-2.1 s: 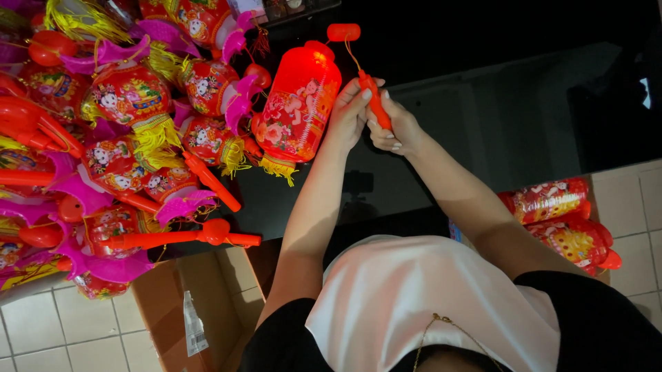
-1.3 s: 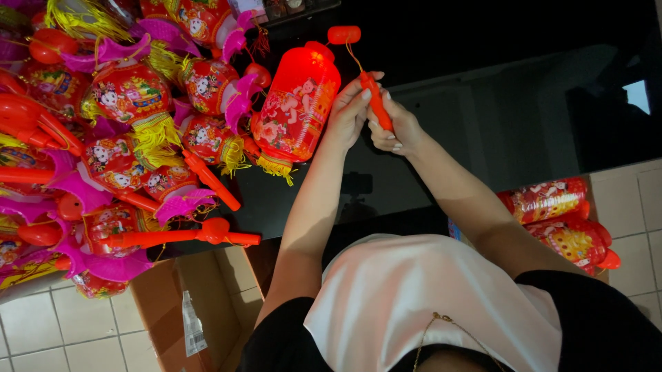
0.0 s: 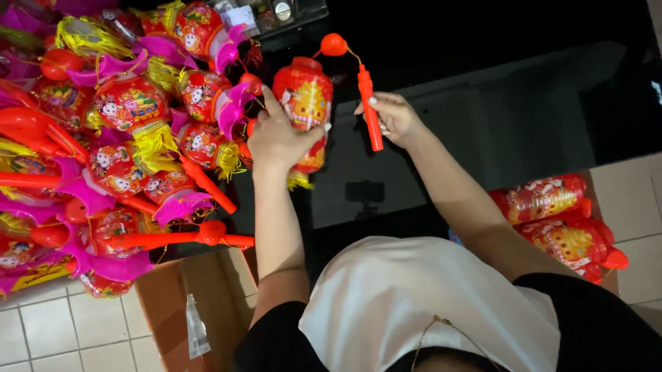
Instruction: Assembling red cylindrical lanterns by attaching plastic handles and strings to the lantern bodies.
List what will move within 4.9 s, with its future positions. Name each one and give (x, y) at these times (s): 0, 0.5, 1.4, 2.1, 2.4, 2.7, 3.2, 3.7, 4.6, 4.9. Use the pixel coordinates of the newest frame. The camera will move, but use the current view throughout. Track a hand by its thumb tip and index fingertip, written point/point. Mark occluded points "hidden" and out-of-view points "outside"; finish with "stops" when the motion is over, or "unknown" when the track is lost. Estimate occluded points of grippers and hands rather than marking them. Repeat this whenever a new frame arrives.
red cylindrical lantern with yellow tassel: (303, 114) (337, 147) (350, 160) (350, 159) (345, 157) (334, 125) (330, 128) (332, 124) (318, 108) (284, 91)
red plastic tube handle: (370, 110) (380, 136) (395, 139) (391, 137) (388, 135) (387, 118) (369, 135) hidden hidden (383, 118)
left hand: (328, 134)/(266, 87) (314, 156)/(331, 128) (338, 202)/(323, 130) (343, 188)/(344, 196) (335, 186)/(337, 202) (345, 180)/(295, 122) (287, 119)/(321, 114) (324, 142)/(301, 113) (290, 110)/(295, 87) (239, 89)/(275, 73)
right hand: (371, 100)/(360, 109) (382, 125)/(368, 132) (381, 156)/(383, 146) (390, 173)/(386, 156) (390, 175)/(384, 158) (377, 152)/(380, 146) (367, 130)/(354, 140) (384, 181)/(354, 167) (370, 179)/(358, 181) (390, 119)/(367, 127)

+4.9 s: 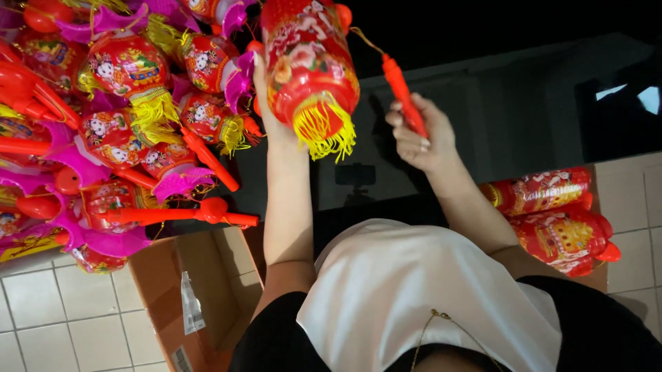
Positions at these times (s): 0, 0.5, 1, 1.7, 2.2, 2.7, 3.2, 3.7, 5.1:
red cylindrical lantern with yellow tassel: (308, 60) (335, 88) (357, 122) (306, 106) (293, 86) stops
red plastic tube handle: (405, 97) (408, 93) (406, 126) (402, 84) (401, 92) (394, 97) (391, 97) (391, 99) (377, 87)
left hand: (261, 54)/(300, 38) (298, 94)/(327, 86) (345, 160)/(343, 139) (324, 113)/(274, 87) (393, 86)/(369, 63) (373, 75)/(380, 60) (380, 81)/(384, 63) (381, 82)/(385, 65) (351, 67)/(362, 56)
right hand: (413, 99)/(388, 106) (417, 104)/(389, 101) (399, 134)/(397, 113) (409, 80)/(398, 69) (403, 84)/(394, 81) (393, 92)/(393, 91) (390, 94)/(390, 95) (388, 95)/(390, 95) (383, 99)/(387, 97)

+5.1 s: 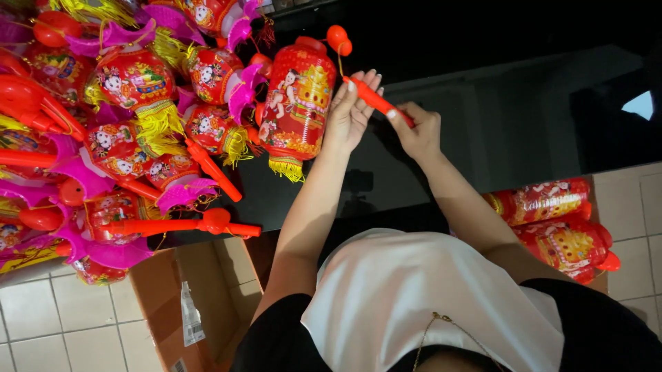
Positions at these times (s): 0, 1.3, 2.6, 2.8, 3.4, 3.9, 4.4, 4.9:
red plastic tube handle: (380, 102) (382, 95) (380, 96) (379, 97) (380, 98) (376, 108) (379, 101) (370, 137)
left hand: (354, 83)/(364, 73) (361, 85)/(370, 71) (358, 82)/(367, 71) (356, 81)/(366, 72) (358, 83)/(366, 74) (354, 80)/(362, 87) (353, 81)/(368, 77) (335, 77)/(352, 80)
right hand: (385, 114)/(390, 112) (396, 106)/(401, 106) (396, 109)/(404, 110) (392, 114)/(407, 106) (393, 111)/(401, 104) (387, 124)/(397, 117) (389, 119)/(398, 112) (375, 144)/(374, 144)

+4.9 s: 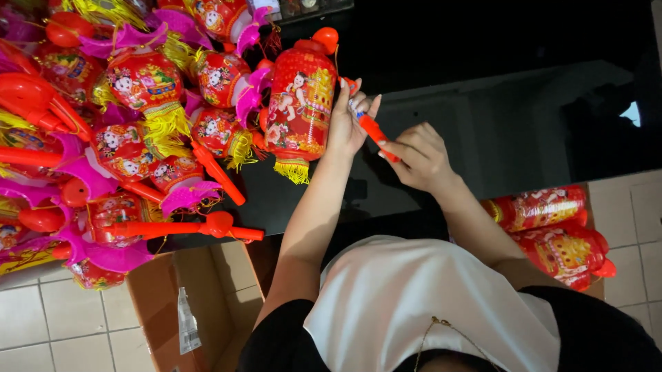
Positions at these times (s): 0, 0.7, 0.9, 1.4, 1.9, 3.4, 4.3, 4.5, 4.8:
red plastic tube handle: (379, 138) (391, 50) (435, 39) (382, 97) (372, 100) (396, 89) (375, 99) stops
pair of blue and white batteries: (359, 113) (365, 111) (366, 111) (370, 115) (366, 106) (342, 54) stops
left hand: (341, 81)/(359, 84) (359, 82)/(377, 94) (362, 85)/(380, 96) (359, 84)/(378, 89) (350, 84)/(365, 75) (351, 81)/(355, 78) (354, 81)/(358, 67) stops
right hand: (384, 146)/(383, 146) (391, 38)/(396, 44) (422, 43)/(421, 35) (367, 105)/(367, 84) (363, 109)/(363, 82) (409, 91)/(414, 87) (380, 112)/(380, 100) (387, 112)/(387, 97) (379, 111)/(387, 98)

